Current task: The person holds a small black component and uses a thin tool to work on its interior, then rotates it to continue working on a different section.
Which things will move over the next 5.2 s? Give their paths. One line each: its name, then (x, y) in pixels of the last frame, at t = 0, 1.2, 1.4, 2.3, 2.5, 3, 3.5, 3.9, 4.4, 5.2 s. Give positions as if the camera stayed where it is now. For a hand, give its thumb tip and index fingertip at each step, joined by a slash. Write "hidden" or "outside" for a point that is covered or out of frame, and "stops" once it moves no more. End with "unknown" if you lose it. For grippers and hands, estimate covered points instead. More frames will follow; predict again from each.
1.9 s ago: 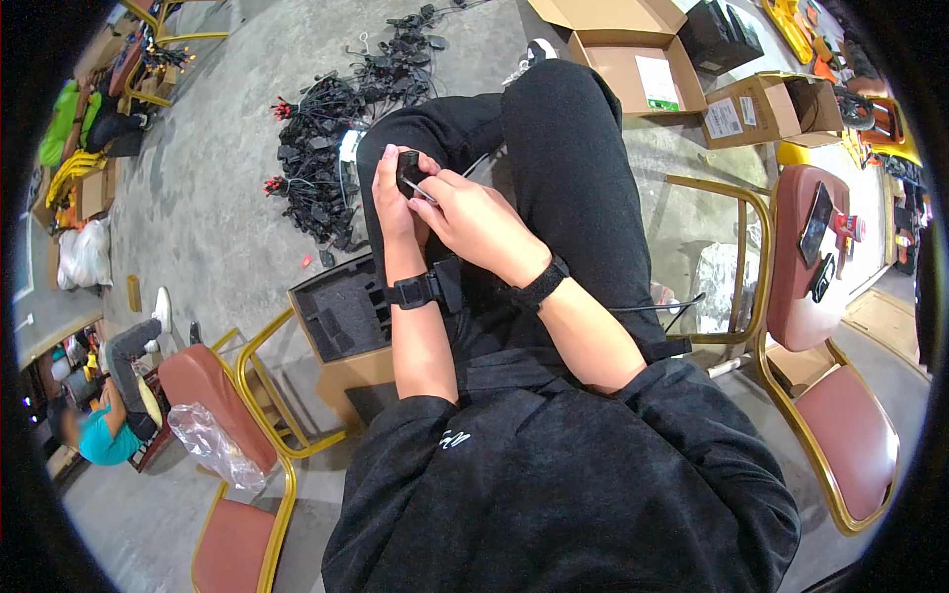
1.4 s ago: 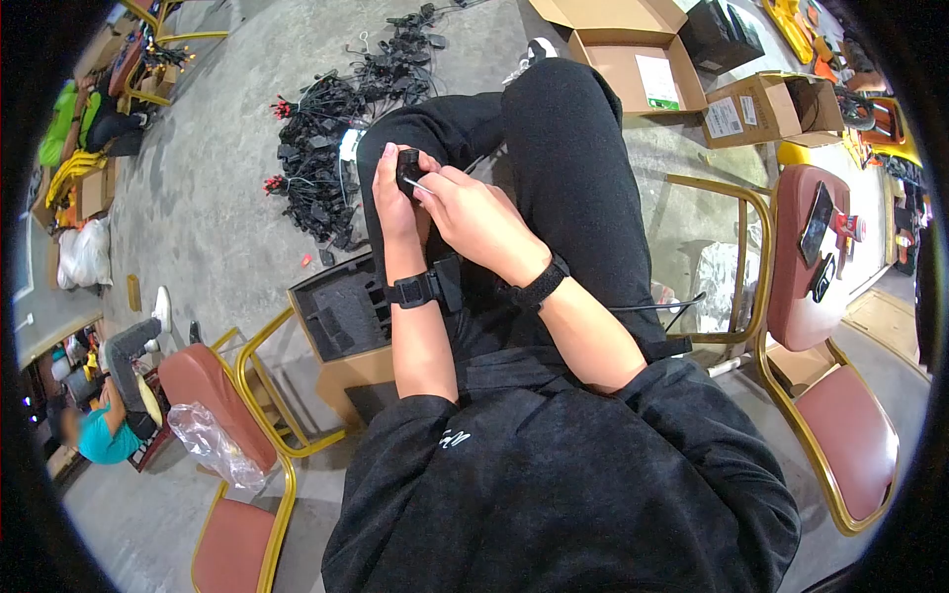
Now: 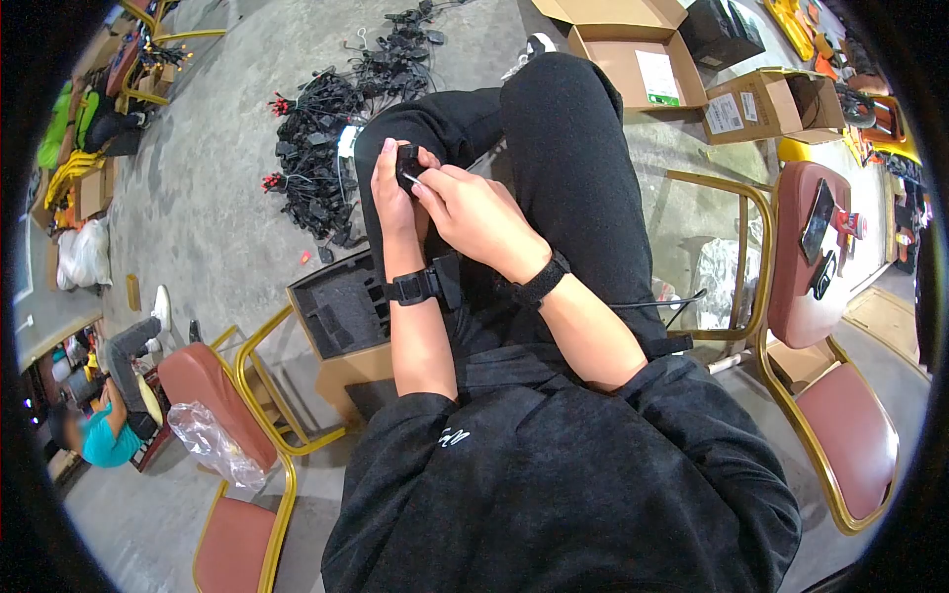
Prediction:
left hand: (386, 141)/(408, 144) (381, 141)/(411, 153) (381, 142)/(410, 146) (380, 140)/(411, 150) (379, 140)/(411, 149) (377, 140)/(413, 152) (377, 140)/(413, 152) (377, 142)/(412, 151) (378, 141)/(413, 155) (379, 143)/(414, 165)

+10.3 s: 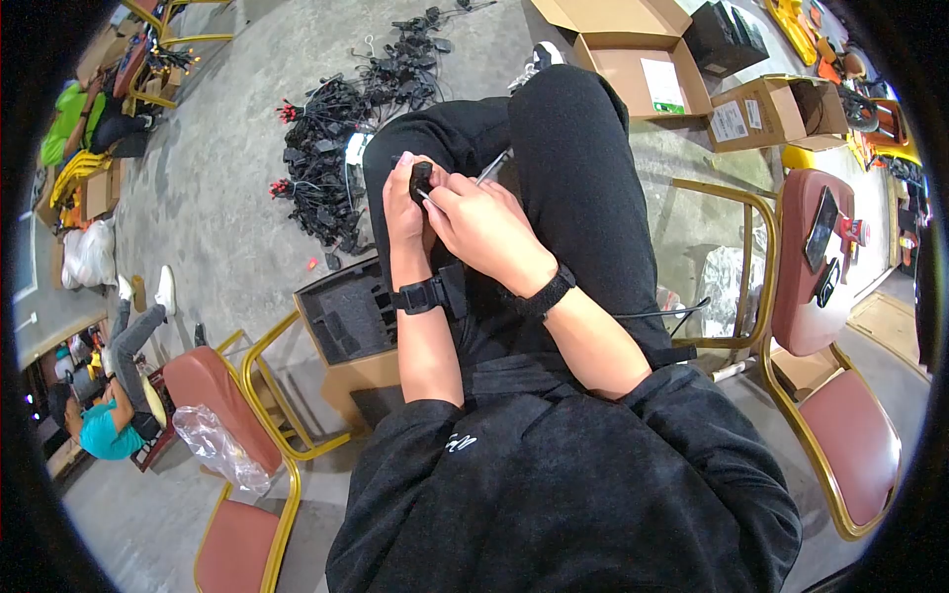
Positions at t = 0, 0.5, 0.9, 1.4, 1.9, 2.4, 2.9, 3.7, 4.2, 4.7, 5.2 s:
small black plastic component: (421, 181) (421, 181) (419, 181) (421, 180) (420, 180) (421, 180) (423, 180) (415, 190) (403, 197) (414, 189) (414, 187)
thin metal tool: (432, 200) (430, 200) (432, 202) (437, 204) (438, 201) (441, 198) (442, 203) (442, 207) (451, 216) (461, 225) (440, 200)
left hand: (401, 152)/(430, 178) (403, 154)/(428, 177) (400, 154)/(427, 176) (402, 154)/(431, 177) (402, 155)/(431, 170) (404, 154)/(430, 173) (405, 155)/(432, 176) (397, 169)/(421, 184) (376, 171)/(408, 186) (385, 160)/(415, 177) (390, 161)/(419, 179)
right hand: (432, 209)/(445, 209) (430, 205)/(441, 214) (431, 206)/(440, 210) (431, 208)/(440, 205) (432, 203)/(437, 191) (430, 203)/(428, 204) (433, 203)/(438, 193) (423, 209)/(429, 211) (435, 218)/(437, 216) (461, 234)/(449, 232) (440, 214)/(439, 205)

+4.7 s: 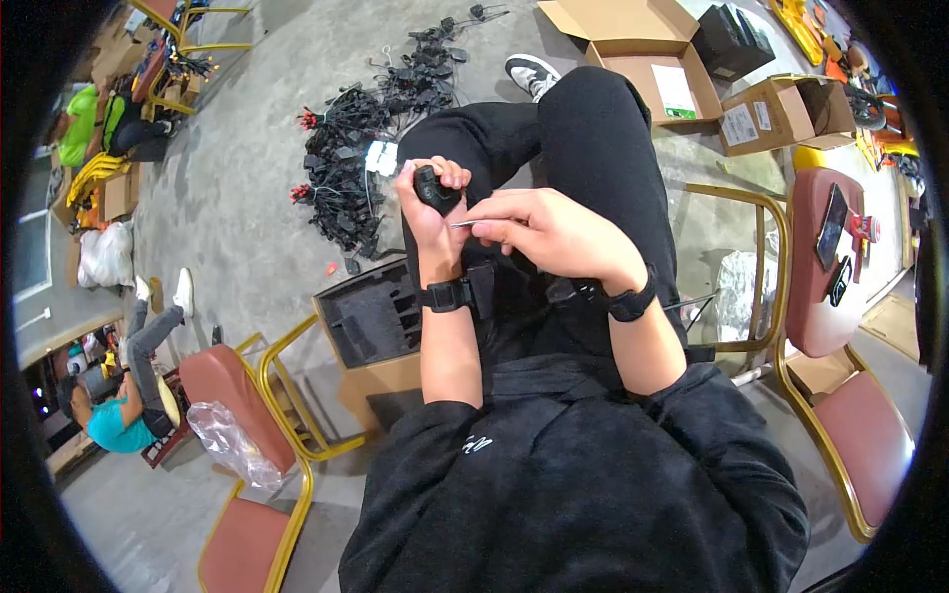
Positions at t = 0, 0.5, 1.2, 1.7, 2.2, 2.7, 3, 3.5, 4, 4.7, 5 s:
thin metal tool: (477, 221) (458, 199) (470, 203) (460, 207) (458, 206) (457, 203) (465, 202) (460, 204) (466, 205) stops
left hand: (405, 162)/(433, 179) (409, 163)/(437, 180) (422, 161)/(451, 179) (422, 169)/(449, 180) (415, 164)/(444, 183) (419, 165)/(448, 177) (420, 164)/(446, 183) (423, 164)/(452, 180) (419, 163)/(444, 184) (429, 162)/(453, 180) (429, 162)/(453, 178)
right hand: (477, 229)/(466, 228) (457, 212)/(457, 204) (463, 207)/(467, 202) (450, 208)/(458, 206) (449, 211)/(456, 204) (455, 208)/(464, 202) (450, 204)/(455, 209) (456, 206)/(462, 200) (452, 204)/(456, 211) (455, 205)/(465, 207) (458, 202)/(464, 203)

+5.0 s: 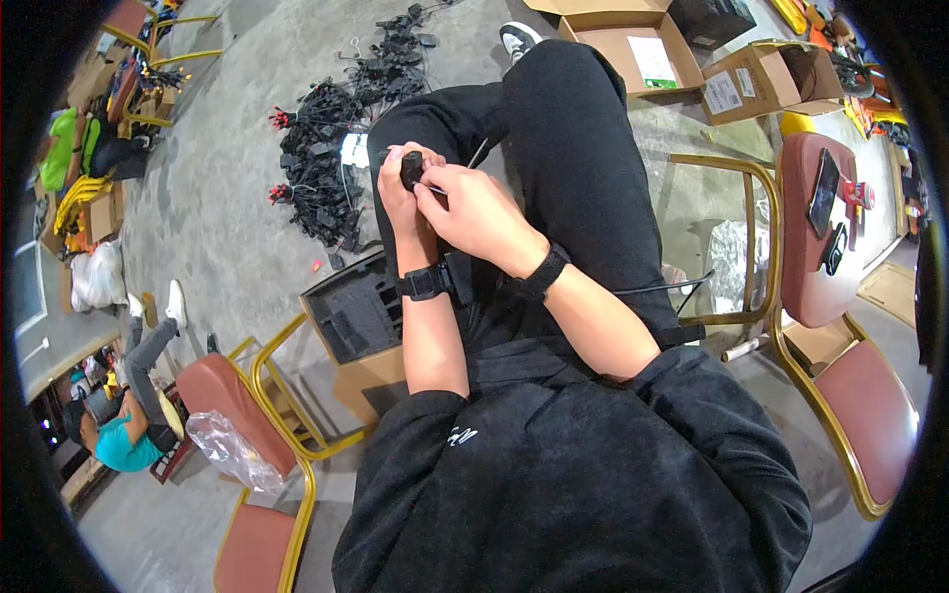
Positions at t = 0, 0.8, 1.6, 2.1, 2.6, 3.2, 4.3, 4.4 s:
thin metal tool: (436, 190) (438, 191) (437, 191) (431, 191) (469, 147) (430, 196) (470, 150) (471, 149)

